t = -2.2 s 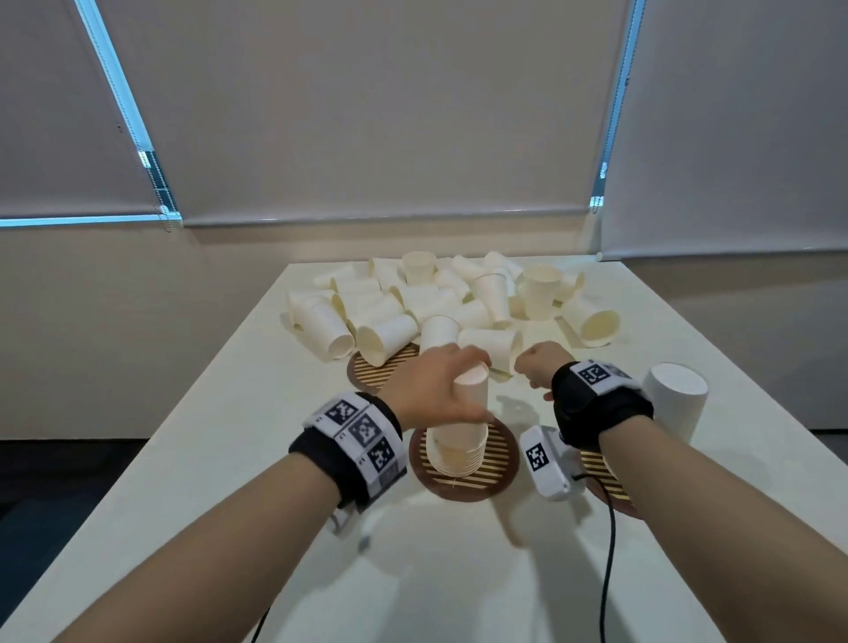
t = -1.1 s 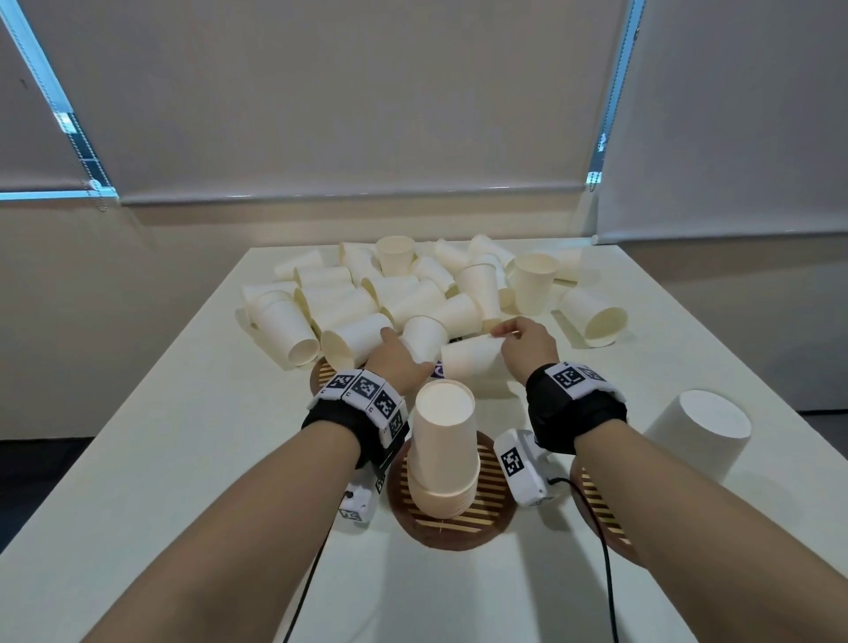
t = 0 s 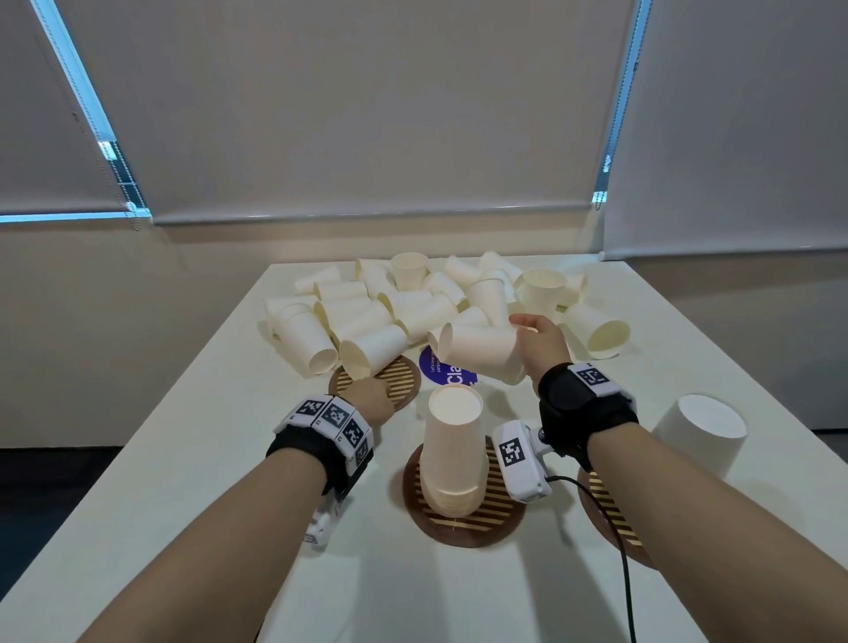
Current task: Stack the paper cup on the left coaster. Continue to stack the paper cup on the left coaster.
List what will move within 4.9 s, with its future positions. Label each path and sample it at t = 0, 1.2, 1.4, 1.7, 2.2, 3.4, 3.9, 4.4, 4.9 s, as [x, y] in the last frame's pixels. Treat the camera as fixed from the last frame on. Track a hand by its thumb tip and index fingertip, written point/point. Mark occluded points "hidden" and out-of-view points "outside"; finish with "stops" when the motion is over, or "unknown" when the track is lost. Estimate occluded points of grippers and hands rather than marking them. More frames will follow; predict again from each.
round slatted wooden coaster: [375, 383] [331, 469] stops
white paper cup: [485, 351] [500, 361] [498, 368] [487, 354] [438, 333] [450, 402] [452, 391] stops
white paper cup: [372, 351] [338, 424] [343, 417] [352, 309] [397, 298] [326, 437] [323, 428] stops
left hand: [383, 391]/[386, 390] [329, 405]/[331, 389] [345, 447]/[314, 397] [362, 314]/[327, 313] [435, 315]/[419, 298] [339, 418]/[348, 403] [368, 393]/[358, 384] [420, 307]/[414, 309] [426, 319]/[428, 300]
right hand: [524, 337]/[508, 319] [553, 346]/[535, 319] [548, 351]/[525, 323] [535, 344]/[511, 311] [468, 312]/[449, 294] [427, 411]/[442, 349] [425, 351]/[449, 329] [505, 322]/[499, 320] [476, 314]/[484, 305]

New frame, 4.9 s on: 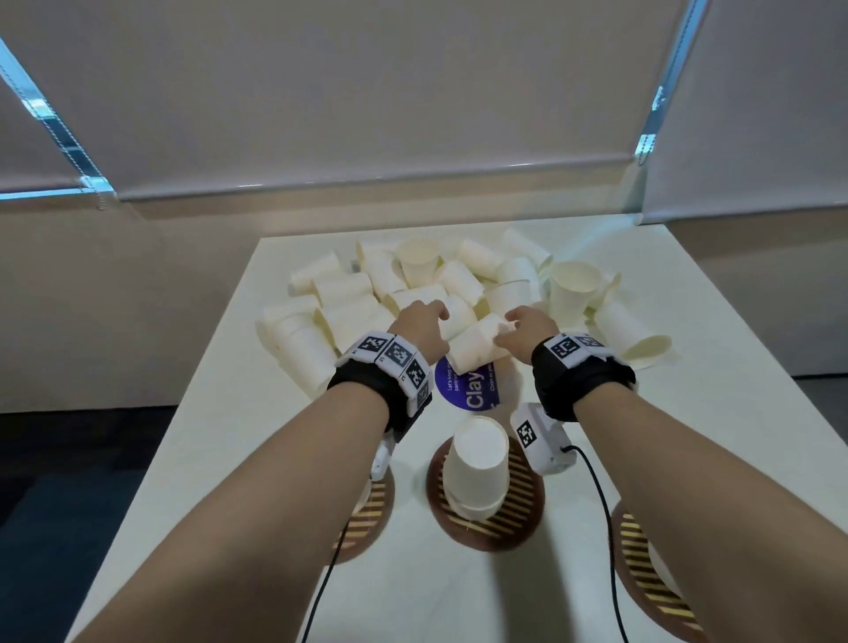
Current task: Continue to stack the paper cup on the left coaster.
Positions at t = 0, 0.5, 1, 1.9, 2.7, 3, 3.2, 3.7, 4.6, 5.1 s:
white paper cup: [477, 345] [480, 347] [505, 359] hidden [486, 361] [485, 368] [486, 376] [481, 392] [497, 370] [479, 319]
white paper cup: [453, 317] [460, 312] [463, 355] [395, 329] [332, 440] [325, 431] [321, 446] [332, 472] stops
white paper cup: [509, 300] [509, 300] [509, 300] [509, 300] [509, 300] [509, 300] [509, 300] [509, 300] [434, 321] [422, 289]
left hand: [442, 342]/[443, 314] [442, 332]/[462, 298] [452, 377]/[434, 341] [390, 297]/[382, 296] [354, 451]/[373, 403] [364, 424]/[366, 383] [357, 431]/[371, 400] [397, 386]/[388, 374] [428, 318]/[419, 310] [444, 265]/[448, 310]
right hand: [499, 336]/[507, 316] [504, 348]/[512, 353] [538, 324]/[542, 341] [447, 289]/[438, 333] [502, 355]/[497, 346] [508, 378]/[505, 354] [508, 380]/[506, 353] [506, 402]/[505, 361] [507, 402]/[513, 359] [477, 358]/[483, 303]

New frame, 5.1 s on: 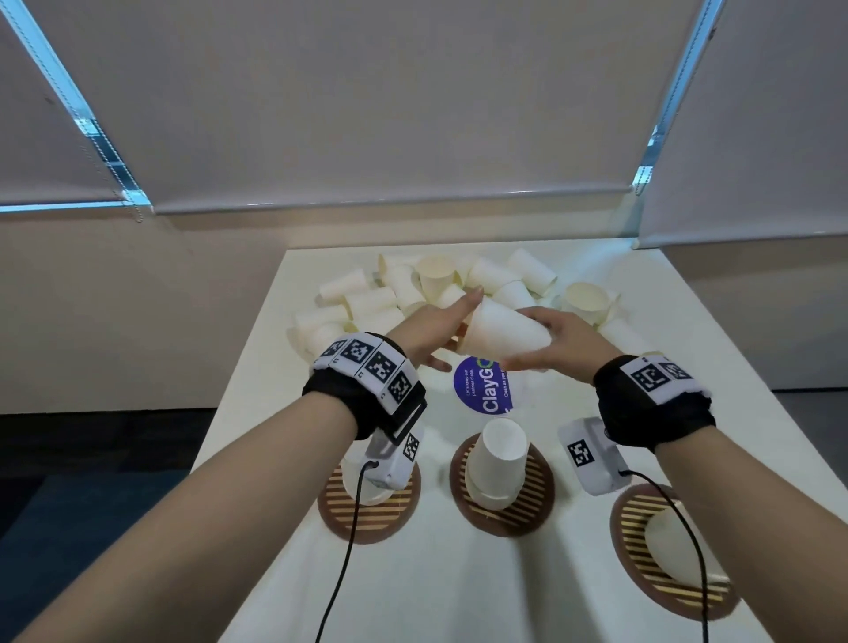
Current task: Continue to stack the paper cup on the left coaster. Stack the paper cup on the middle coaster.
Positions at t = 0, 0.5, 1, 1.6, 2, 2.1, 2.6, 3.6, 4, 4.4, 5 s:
round slatted wooden coaster: [502, 485] [502, 485] [496, 456] [503, 457] [503, 457] [503, 457] [503, 457] [502, 429] [499, 417] stops
round slatted wooden coaster: [674, 552] [674, 552] [674, 552] [674, 552] [674, 552] [674, 552] [674, 552] [637, 490] [609, 438] stops
stack of white paper cups: [686, 544] [686, 544] [686, 544] [686, 544] [688, 523] [689, 519] [690, 497] [649, 463] [619, 408] [618, 392] [618, 392]
stack of white paper cups: [496, 465] [496, 465] [489, 437] [492, 432] [496, 437] [497, 437] [495, 414] [494, 406] [498, 388] [494, 387] [486, 384]
white paper cup: [505, 334] [507, 426] [492, 420] [495, 416] hidden hidden hidden hidden hidden hidden hidden
white paper cup: [364, 471] [370, 471] [375, 470] [372, 442] [370, 424] stops
left hand: [477, 288]/[476, 325] [479, 394]/[479, 400] [372, 440]/[380, 434] [514, 423]/[519, 358] [502, 434]/[518, 396] [501, 433]/[516, 393] [494, 409]/[507, 373] [488, 408]/[502, 360] [506, 386]/[509, 337] [582, 317]/[564, 309] [577, 333]/[582, 319]
right hand: [504, 367]/[507, 321] [489, 435]/[488, 381] [492, 437]/[484, 395] [616, 461]/[626, 407] unknown

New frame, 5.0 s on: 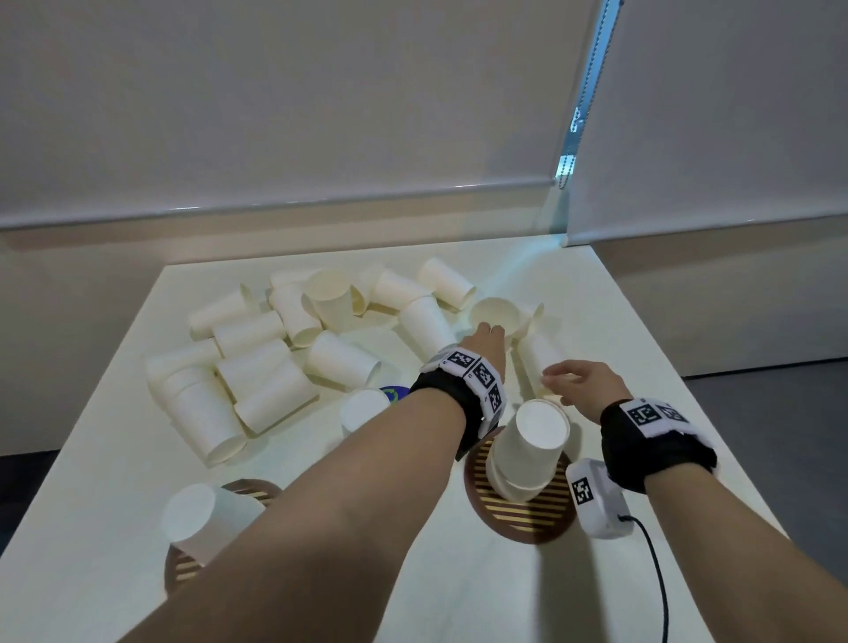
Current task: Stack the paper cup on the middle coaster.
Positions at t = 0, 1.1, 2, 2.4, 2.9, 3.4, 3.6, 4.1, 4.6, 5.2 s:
white paper cup: [494, 323] [392, 363] [369, 426] stops
white paper cup: [342, 361] [342, 361] [342, 361] [342, 361] [361, 337] [381, 314] [389, 304] [426, 295] [355, 288] [266, 450]
white paper cup: [207, 422] [207, 422] [207, 422] [207, 422] [207, 422] [207, 422] [207, 422] [207, 422] [207, 422] [115, 604]
left hand: [485, 362]/[493, 343] [381, 412]/[386, 291] [192, 520]/[224, 456] [267, 447]/[244, 408] unknown
right hand: [543, 378]/[540, 376] [387, 355]/[362, 324] [364, 443]/[356, 382] [327, 367]/[367, 359] [374, 367]/[380, 371] [365, 341]/[383, 328] [362, 336]/[396, 306] [408, 323]/[443, 303] [332, 330]/[372, 281] [237, 520]/[267, 432]

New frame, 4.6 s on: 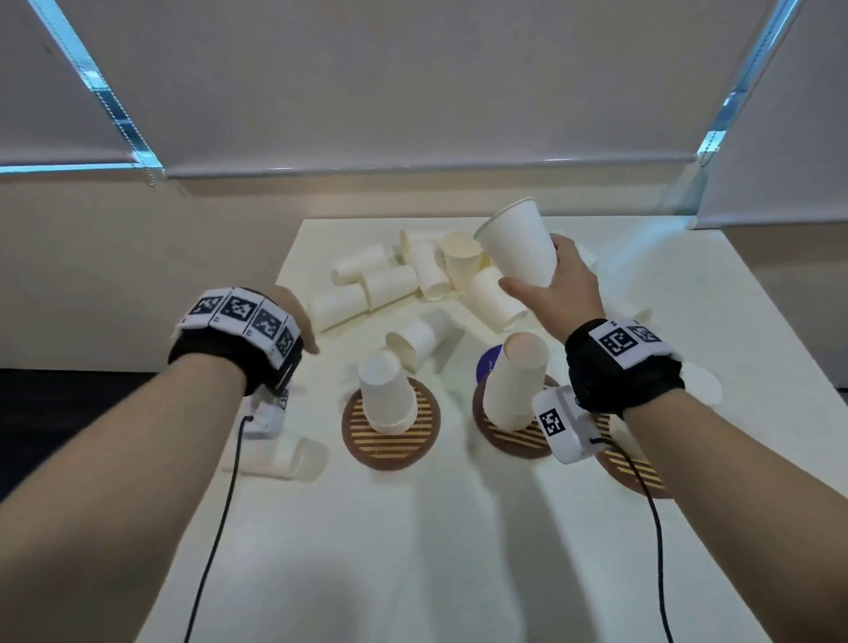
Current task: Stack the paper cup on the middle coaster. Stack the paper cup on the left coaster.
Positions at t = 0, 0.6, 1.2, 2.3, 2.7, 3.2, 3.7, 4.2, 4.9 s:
white paper cup: [518, 244] [433, 382] [420, 454] [439, 512] [455, 495] [437, 494] [430, 420] [363, 346] [397, 335]
white paper cup: [276, 456] [246, 580] outside outside outside outside outside outside hidden
white paper cup: [238, 452] hidden hidden [331, 523] [389, 521] [376, 531] hidden hidden hidden
left hand: [324, 349]/[317, 346] [295, 459]/[200, 465] outside/[284, 603] [343, 463]/[335, 465] [407, 539]/[400, 430] [392, 540]/[387, 448] [433, 459]/[417, 384] [400, 362]/[351, 333] [423, 326]/[398, 265]
right hand: [507, 277]/[541, 238] [429, 421]/[447, 357] [419, 500]/[432, 431] [456, 562]/[449, 479] [472, 547]/[458, 467] [452, 541]/[442, 459] [431, 535]/[472, 436] outside/[478, 593] [401, 294]/[425, 278]

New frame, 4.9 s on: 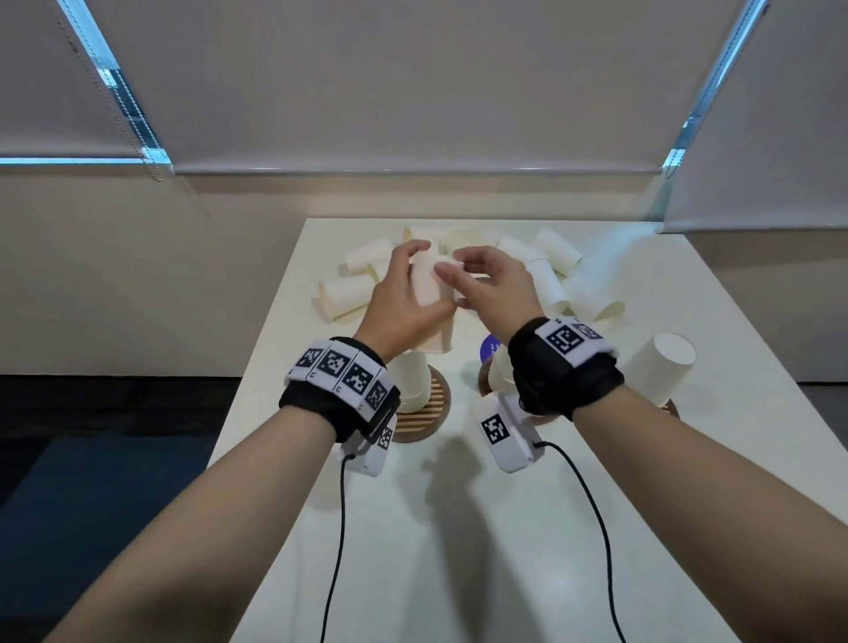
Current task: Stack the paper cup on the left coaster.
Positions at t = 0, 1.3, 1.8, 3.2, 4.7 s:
white paper cup: hidden [417, 296] [420, 301] [404, 382] [404, 382]
white paper cup: [398, 276] [398, 276] [398, 276] [398, 276] [417, 283]
left hand: [455, 294]/[429, 244] [417, 276]/[420, 286] [343, 292]/[321, 291] [395, 297]/[395, 298] [378, 269]/[372, 259]
right hand: [438, 265]/[454, 255] [422, 322]/[432, 283] [420, 328]/[432, 291] [398, 294]/[409, 297] [426, 290]/[436, 276]

